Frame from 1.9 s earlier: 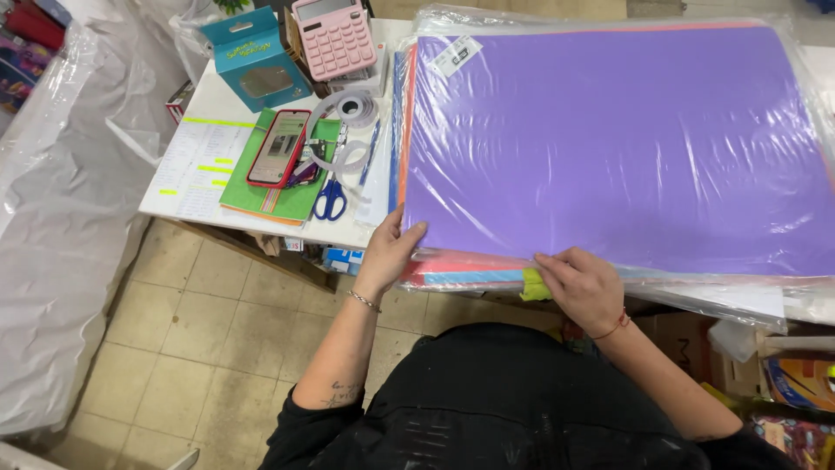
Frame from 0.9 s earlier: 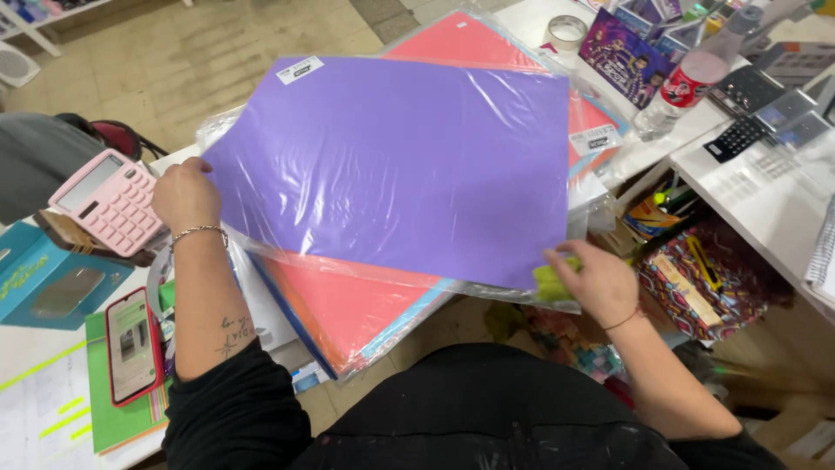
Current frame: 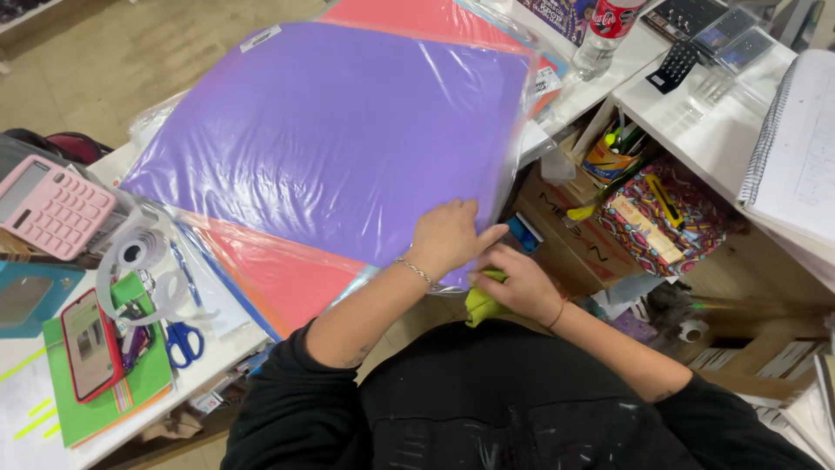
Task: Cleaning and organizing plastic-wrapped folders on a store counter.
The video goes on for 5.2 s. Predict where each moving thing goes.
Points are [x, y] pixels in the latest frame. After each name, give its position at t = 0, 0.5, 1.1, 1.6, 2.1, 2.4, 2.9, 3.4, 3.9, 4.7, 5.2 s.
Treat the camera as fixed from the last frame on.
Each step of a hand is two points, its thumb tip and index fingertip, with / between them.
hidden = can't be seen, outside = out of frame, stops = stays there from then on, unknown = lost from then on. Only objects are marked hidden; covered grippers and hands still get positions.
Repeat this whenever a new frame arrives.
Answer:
plastic-wrapped purple sheet pack: [346, 144] [377, 141] [378, 142] [382, 141] [381, 138] [381, 134] [382, 132] [381, 137] stops
lime green cleaning cloth: [484, 302] [543, 240] [549, 249] [533, 239] [511, 232] [506, 227] [510, 243] [504, 235] [511, 244] [505, 239] [502, 243]
left hand: [492, 225]/[467, 215] [482, 221]/[479, 209] [477, 242]/[468, 222] [460, 251]/[455, 253] [455, 242]/[445, 237] [456, 243]/[447, 238] [450, 244]/[440, 239] [453, 246]/[444, 241] [452, 247]/[442, 242] [471, 248]/[445, 246] [446, 252]/[439, 243]
right hand: [478, 275]/[484, 266] [525, 203]/[519, 220] [525, 227]/[527, 234] [519, 222]/[516, 214] [493, 223]/[479, 217] [489, 213]/[481, 210] [489, 228]/[485, 225] [487, 221]/[479, 217] [492, 228]/[489, 223] [483, 223]/[479, 215] [484, 228]/[473, 222]

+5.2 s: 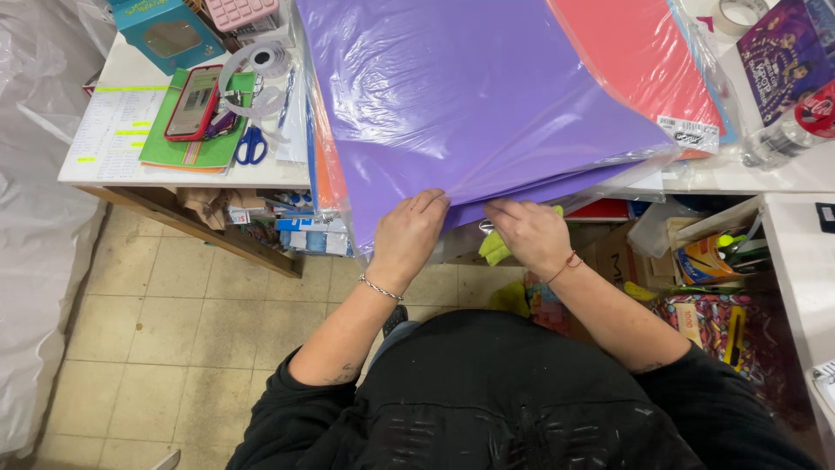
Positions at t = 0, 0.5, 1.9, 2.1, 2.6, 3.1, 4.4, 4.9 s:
plastic-wrapped purple sheet pack: [462, 78] [463, 79] [578, 125] [588, 133] [512, 112] [484, 89] [463, 91] [483, 106]
lime green cleaning cloth: [497, 244] [498, 236] [692, 280] [772, 261] [706, 132] [556, 148] [369, 61] [357, 34]
left hand: [444, 211]/[445, 200] [463, 226]/[453, 210] [418, 189]/[437, 213] [429, 197]/[441, 213] [458, 204]/[466, 213] [480, 205]/[492, 210] [361, 186]/[347, 122] [369, 173]/[353, 120]
right hand: [493, 221]/[487, 208] [493, 210]/[497, 202] [689, 221]/[681, 196] [750, 204]/[738, 193] [721, 81]/[736, 74] [581, 137]/[585, 124] [384, 87]/[369, 63] [361, 69]/[355, 46]

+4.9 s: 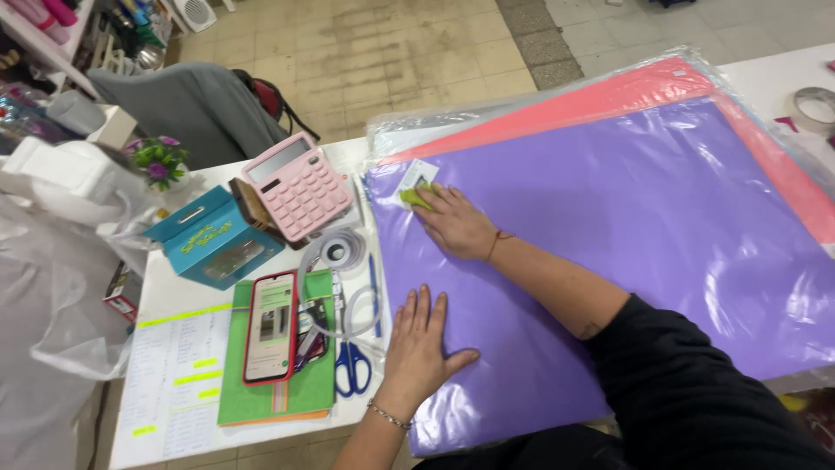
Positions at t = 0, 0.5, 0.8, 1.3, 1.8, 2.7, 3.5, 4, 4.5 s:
plastic-wrapped purple sheet pack: [600, 261] [562, 264] [562, 265] [563, 269] [555, 269] [665, 211] [578, 281] [554, 258] [576, 262]
lime green cleaning cloth: [417, 196] [715, 122] [570, 187] [555, 326] [715, 399] outside [688, 377] [596, 311] [566, 299]
left hand: [478, 356]/[441, 294] [463, 341]/[425, 287] [444, 316]/[422, 285] [437, 313]/[422, 280] [484, 432]/[502, 384] [506, 440]/[519, 418] [351, 324]/[380, 292] [396, 319]/[377, 305] [409, 325]/[386, 299]
right hand: [428, 230]/[416, 207] [670, 144]/[689, 119] [550, 213]/[561, 181] [570, 353]/[544, 329] [759, 367]/[715, 351] outside [602, 403]/[546, 388] [592, 312]/[594, 280] [600, 314]/[580, 291]

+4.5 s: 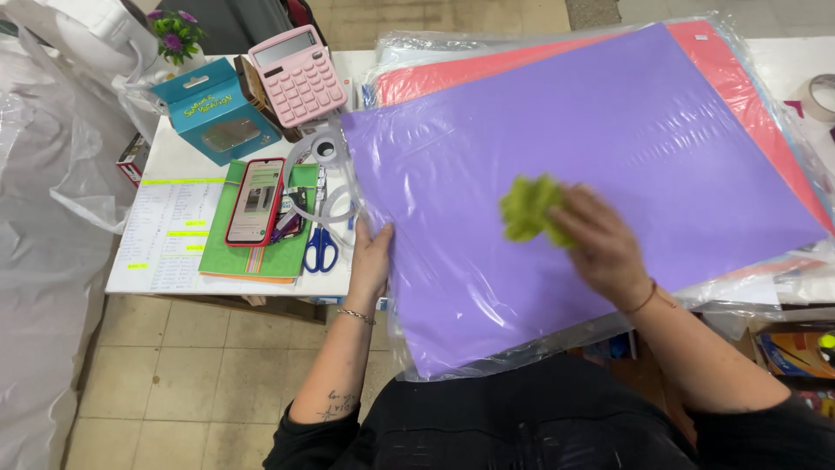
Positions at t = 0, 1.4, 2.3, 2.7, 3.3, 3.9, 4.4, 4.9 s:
plastic-wrapped purple sheet pack: [561, 196] [542, 193] [523, 193] [529, 199] [450, 260] outside outside outside
lime green cleaning cloth: [535, 210] [674, 77] [700, 201] [755, 202] [791, 164] hidden hidden hidden
left hand: [391, 227]/[374, 203] [371, 221]/[367, 207] [373, 218]/[366, 200] [388, 221]/[386, 211] [306, 367]/[295, 342] outside outside outside
right hand: [565, 234]/[552, 210] [659, 91]/[682, 72] [691, 226]/[702, 200] [751, 214]/[753, 210] [670, 133]/[695, 93] [351, 292]/[329, 286] [218, 307]/[215, 312] [98, 322]/[96, 326]

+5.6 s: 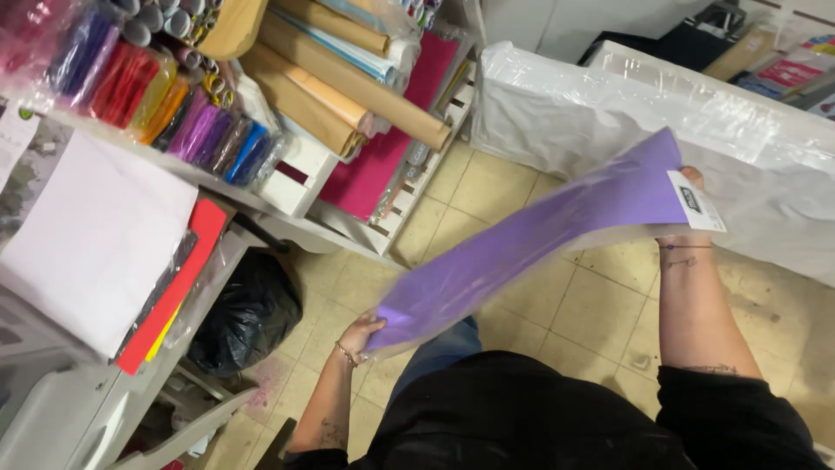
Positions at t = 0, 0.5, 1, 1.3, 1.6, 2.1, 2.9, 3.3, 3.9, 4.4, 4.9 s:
plastic-wrapped purple sheet pack: [541, 235] [497, 142] [443, 123] [433, 71] [403, 36] [349, 198] [349, 198] [349, 198] hidden hidden hidden
left hand: [388, 321]/[394, 310] [383, 309]/[373, 301] [376, 283]/[361, 271] [348, 240]/[341, 233] [347, 210]/[336, 205] [357, 197]/[338, 194] [398, 305]/[381, 306] [458, 422]/[444, 436] outside outside outside
right hand: [719, 186]/[680, 176] [640, 90]/[588, 91] [507, 134]/[507, 122] [469, 55]/[465, 38] [435, 46]/[439, 34] [477, 131]/[472, 141] [418, 260]/[412, 262] [402, 354]/[397, 359] outside outside outside

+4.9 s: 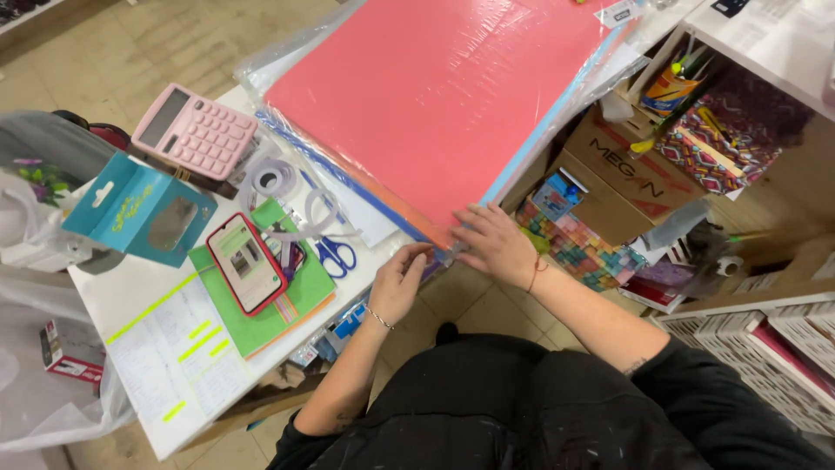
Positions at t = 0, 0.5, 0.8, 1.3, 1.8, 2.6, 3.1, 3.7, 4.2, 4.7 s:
lime green cleaning cloth: outside outside outside outside [353, 120] [263, 207] stops
plastic-wrapped coral pink sheet pack: [444, 91] [476, 43] [467, 48] [466, 37] [452, 42] [429, 70] [444, 42] [483, 31] [497, 10] [472, 29]
left hand: [423, 260]/[429, 250] [387, 183]/[395, 193] [375, 182]/[372, 193] [378, 191]/[351, 197] [395, 199]/[366, 201] [387, 211]/[380, 203] [430, 231]/[416, 190] [453, 129]/[449, 125] [518, 114]/[516, 103] [562, 105]/[569, 73]
right hand: [461, 252]/[455, 226] [460, 211]/[453, 208] [506, 57]/[502, 33] outside [366, 95]/[351, 92] [413, 179]/[410, 180] [431, 216]/[438, 186] [516, 163]/[502, 122] [550, 69]/[529, 51] [537, 24]/[523, 16]

